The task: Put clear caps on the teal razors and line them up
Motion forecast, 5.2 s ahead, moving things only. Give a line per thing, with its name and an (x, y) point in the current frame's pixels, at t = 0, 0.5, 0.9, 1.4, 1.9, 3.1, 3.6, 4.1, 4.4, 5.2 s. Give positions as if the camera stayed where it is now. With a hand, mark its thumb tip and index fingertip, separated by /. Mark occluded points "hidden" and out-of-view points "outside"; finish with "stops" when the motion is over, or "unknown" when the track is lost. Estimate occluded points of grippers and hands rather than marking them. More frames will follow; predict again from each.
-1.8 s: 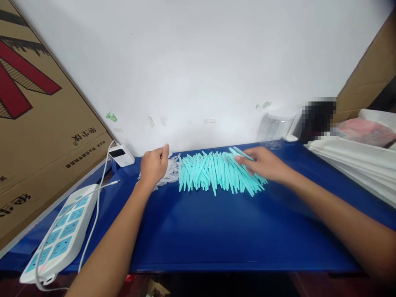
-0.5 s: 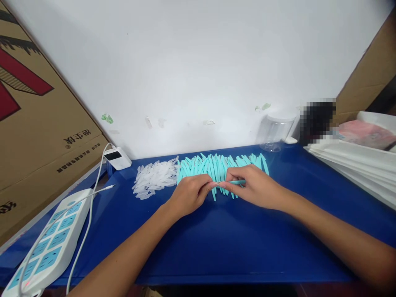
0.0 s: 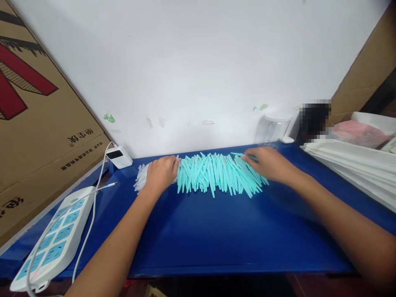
teal razor: (246, 156) (269, 172) stops
left hand: (179, 161)/(174, 167) (170, 157)/(168, 159) (207, 178)/(208, 179) (214, 184)/(219, 178) (219, 192)/(220, 198) (219, 264)/(213, 163) (221, 255)/(216, 164) (223, 220)/(222, 177) (174, 157)/(172, 160) (176, 169)/(179, 167)
right hand: (242, 158)/(247, 166) (252, 150)/(263, 162) (225, 175)/(235, 186) (220, 185)/(214, 165) (217, 192)/(208, 175) (228, 261)/(213, 166) (224, 250)/(212, 166) (224, 226)/(209, 175) (240, 152)/(241, 155) (248, 150)/(252, 155)

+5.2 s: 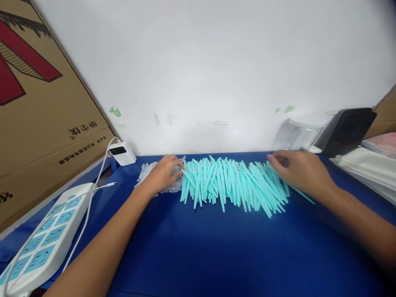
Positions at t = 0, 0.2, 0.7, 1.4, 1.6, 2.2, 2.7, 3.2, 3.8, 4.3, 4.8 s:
teal razor: (299, 192) (299, 192) (299, 192) (279, 156) (255, 163) (244, 181) (245, 180) (243, 182) (298, 166) hidden hidden
clear plastic cap: hidden hidden (170, 162) (204, 168) (211, 171) (218, 179) (219, 179) (220, 180) (285, 162) hidden hidden
left hand: (181, 172)/(184, 171) (183, 173)/(183, 172) (178, 164)/(177, 165) (203, 170)/(204, 169) (209, 172)/(210, 171) (214, 178)/(215, 177) (215, 179)/(216, 178) (214, 181)/(216, 175) (181, 165)/(177, 166) (177, 169)/(175, 170) (180, 177)/(179, 176)
right hand: (268, 159)/(271, 164) (268, 159)/(271, 165) (280, 156)/(286, 161) (273, 160)/(274, 161) (259, 166)/(249, 163) (247, 181)/(238, 184) (247, 181)/(243, 187) (248, 181)/(243, 185) (300, 164)/(305, 168) (266, 177)/(280, 185) (273, 177)/(285, 184)

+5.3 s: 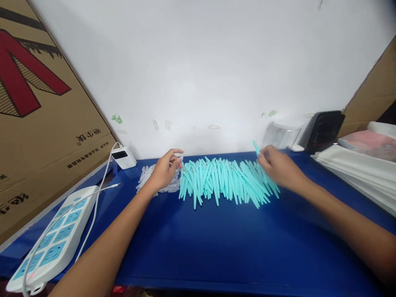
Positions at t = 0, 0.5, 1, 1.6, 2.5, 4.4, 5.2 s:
teal razor: (262, 159) (246, 163) (231, 173) (232, 175) (235, 182) hidden hidden
clear plastic cap: (179, 155) (197, 167) (206, 171) (208, 173) (216, 181) hidden hidden
left hand: (183, 159)/(184, 155) (198, 164)/(195, 165) (206, 174)/(202, 170) (206, 173)/(205, 171) (214, 183)/(213, 181) (181, 162)/(179, 164) (182, 171)/(179, 172)
right hand: (259, 158)/(261, 158) (244, 162)/(246, 165) (235, 173)/(234, 177) (234, 178)/(229, 175) (229, 183)/(228, 184) (263, 173)/(278, 179) (264, 177)/(272, 181)

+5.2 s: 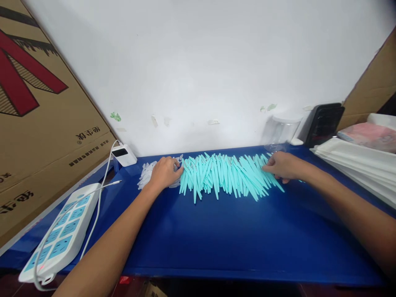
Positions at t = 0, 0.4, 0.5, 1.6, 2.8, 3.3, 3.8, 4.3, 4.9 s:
teal razor: (273, 176) (272, 166) (272, 164) (233, 169) (270, 153) (281, 160) hidden hidden hidden
teal razor: hidden hidden hidden hidden hidden hidden (254, 177) (248, 156) (246, 155)
clear plastic cap: hidden hidden (179, 168) (208, 170) (258, 150) (271, 154) hidden hidden hidden
left hand: (182, 167)/(179, 169) (180, 168)/(178, 171) (179, 169)/(178, 172) (205, 170)/(207, 171) (198, 164)/(200, 164) (186, 163)/(186, 163) (183, 164)/(182, 166) (179, 165)/(180, 166) (182, 172)/(177, 175)

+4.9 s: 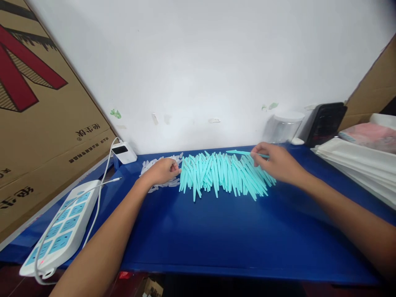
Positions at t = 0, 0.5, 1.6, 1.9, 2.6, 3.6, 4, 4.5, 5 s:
teal razor: (247, 153) (245, 160) (232, 172) (264, 147) (283, 162) hidden hidden hidden hidden
teal razor: hidden hidden hidden hidden hidden (271, 154) (268, 153) (253, 145) (231, 166)
clear plastic cap: (178, 167) (196, 159) (214, 171) (251, 146) (273, 153) hidden hidden hidden hidden
clear plastic cap: hidden hidden hidden hidden hidden hidden (175, 179) (185, 158) (206, 166)
left hand: (183, 170)/(177, 173) (196, 161)/(195, 160) (211, 174)/(210, 173) (200, 161)/(199, 165) (192, 159)/(191, 164) (186, 165)/(185, 167) (179, 189)/(176, 184) (189, 161)/(186, 162) (204, 168)/(205, 167)
right hand: (252, 156)/(254, 158) (240, 159)/(244, 163) (236, 176)/(240, 179) (271, 149)/(272, 154) unknown

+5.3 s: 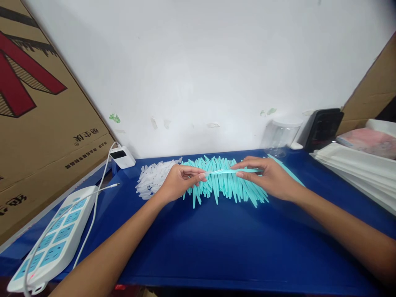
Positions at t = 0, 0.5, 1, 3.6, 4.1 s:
teal razor: (234, 172) (235, 172) (236, 180) hidden hidden
clear plastic cap: (209, 173) (209, 174) (219, 182) hidden hidden
left hand: (207, 177)/(208, 175) (207, 177)/(208, 177) (218, 186)/(217, 186) (178, 173)/(174, 175) (177, 184)/(171, 185)
right hand: (237, 174)/(230, 169) (236, 174)/(231, 171) (232, 183)/(228, 181) (268, 154)/(272, 154) (262, 158)/(265, 158)

